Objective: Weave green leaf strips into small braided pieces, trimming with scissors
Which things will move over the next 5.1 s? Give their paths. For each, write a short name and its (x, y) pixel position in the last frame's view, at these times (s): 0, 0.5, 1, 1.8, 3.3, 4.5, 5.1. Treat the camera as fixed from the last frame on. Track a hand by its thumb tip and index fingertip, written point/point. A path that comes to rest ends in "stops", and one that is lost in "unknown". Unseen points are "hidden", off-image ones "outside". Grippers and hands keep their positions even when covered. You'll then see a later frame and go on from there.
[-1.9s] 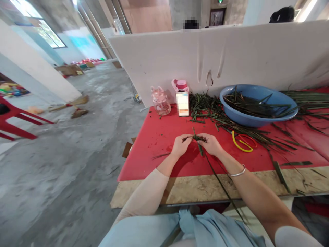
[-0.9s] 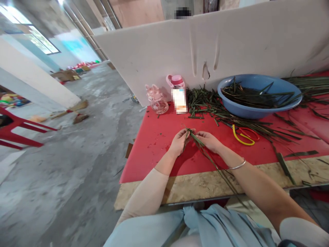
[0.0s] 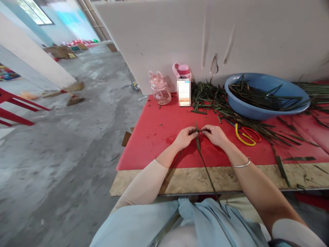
left hand: (199, 133)/(200, 132) (200, 130)/(197, 130) (201, 132)/(198, 130) (195, 128)/(197, 127) (199, 131)/(199, 129) (198, 129)/(198, 127) (196, 129)/(198, 125)

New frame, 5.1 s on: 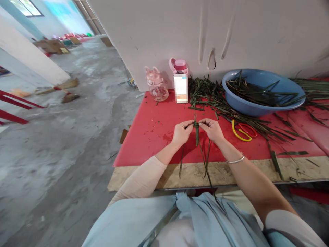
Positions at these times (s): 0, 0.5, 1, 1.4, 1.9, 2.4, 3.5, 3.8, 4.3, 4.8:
left hand: (193, 125)/(195, 121) (194, 128)/(194, 123) (192, 125)/(191, 117) (185, 118)/(190, 120) (193, 125)/(195, 123) (195, 127)/(198, 123) (196, 127)/(197, 127) (194, 125)/(194, 127) stops
right hand: (199, 124)/(198, 124) (193, 129)/(190, 127) (192, 133)/(191, 134) (192, 131)/(194, 131) (196, 125)/(198, 123) (197, 125)/(196, 128) (196, 127)/(194, 123) (199, 124)/(200, 131) (198, 127)/(199, 130) (202, 122)/(198, 118)

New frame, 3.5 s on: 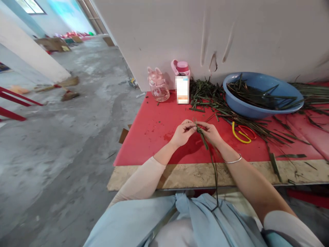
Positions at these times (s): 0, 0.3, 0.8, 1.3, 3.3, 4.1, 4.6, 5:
woven green leaf piece with long tails: (199, 130) (198, 130) (196, 127) (196, 130) (197, 129) (196, 128) (192, 125) (195, 127)
left hand: (197, 128)/(198, 128) (195, 126)/(195, 128) (196, 126)/(197, 124) (196, 126)/(197, 125) (197, 128)/(200, 127) (197, 128)/(198, 126) (192, 123)/(192, 120) (196, 127)/(196, 121)
right hand: (197, 128)/(195, 124) (200, 125)/(201, 132) (199, 128)/(199, 130) (203, 123)/(199, 119) (200, 123)/(203, 125) (201, 126)/(201, 113) (199, 127)/(197, 123) (200, 129)/(199, 128)

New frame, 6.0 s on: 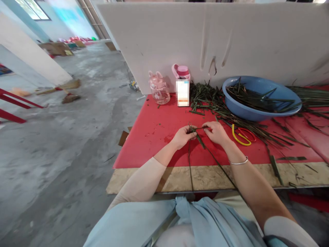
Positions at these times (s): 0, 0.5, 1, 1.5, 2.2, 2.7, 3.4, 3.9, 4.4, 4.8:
woven green leaf piece with long tails: (194, 131) (196, 134) (193, 131) (193, 131) (194, 134) (189, 130) (192, 125) (200, 122) (202, 125) (195, 130)
left hand: (198, 134)/(197, 129) (197, 134)/(194, 131) (200, 135)/(196, 129) (196, 132)/(197, 128) (197, 132)/(198, 131) (189, 125)/(194, 124) (192, 124)/(194, 121) (197, 121)/(198, 121) (191, 129)/(192, 123) (191, 131)/(193, 130)
right hand: (204, 130)/(202, 129) (202, 130)/(201, 133) (200, 130)/(199, 133) (201, 129)/(201, 132) (199, 129)/(197, 131) (199, 129)/(195, 129) (202, 124)/(198, 122) (203, 126)/(198, 128) (201, 126)/(200, 128) (196, 129)/(195, 131)

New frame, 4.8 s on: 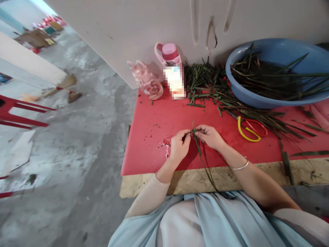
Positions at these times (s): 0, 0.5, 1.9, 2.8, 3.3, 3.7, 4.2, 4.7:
woven green leaf piece with long tails: (194, 132) (195, 133) (193, 139) (189, 137) (189, 136) (182, 129) stops
left hand: (189, 134)/(191, 132) (190, 137)/(194, 131) (195, 139)/(196, 129) (190, 135)/(193, 132) (188, 134)/(190, 131) (174, 129)/(173, 117) (193, 140)/(197, 136) (195, 141)/(200, 133)
right hand: (194, 133)/(193, 133) (194, 134)/(195, 134) (196, 132)/(196, 132) (194, 131)/(196, 131) (192, 136)/(195, 130) (222, 115)/(218, 108) (199, 140)/(196, 136) (201, 111)/(201, 109)

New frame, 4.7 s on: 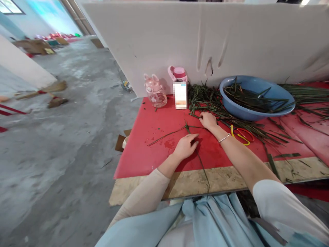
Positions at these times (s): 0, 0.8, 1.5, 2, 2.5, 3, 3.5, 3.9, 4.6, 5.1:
short green leaf strip: (196, 116) (193, 130) (197, 135) (197, 132) (197, 132) (198, 130) (200, 133) (199, 133) (198, 129) (193, 134)
left hand: (197, 142)/(201, 135) (194, 130)/(195, 126) (197, 134)/(195, 133) (198, 135)/(198, 133) (200, 135)/(199, 136) (202, 135)/(201, 133) (203, 138)/(204, 133) (202, 138)/(203, 134) (195, 132)/(196, 131) (196, 133)/(193, 134)
right hand: (200, 119)/(200, 118) (197, 136)/(198, 132) (200, 136)/(199, 133) (199, 137)/(198, 138) (199, 136)/(204, 129) (200, 133)/(204, 128) (202, 136)/(205, 129) (200, 137)/(199, 141) (201, 136)/(199, 135) (197, 143)/(192, 141)

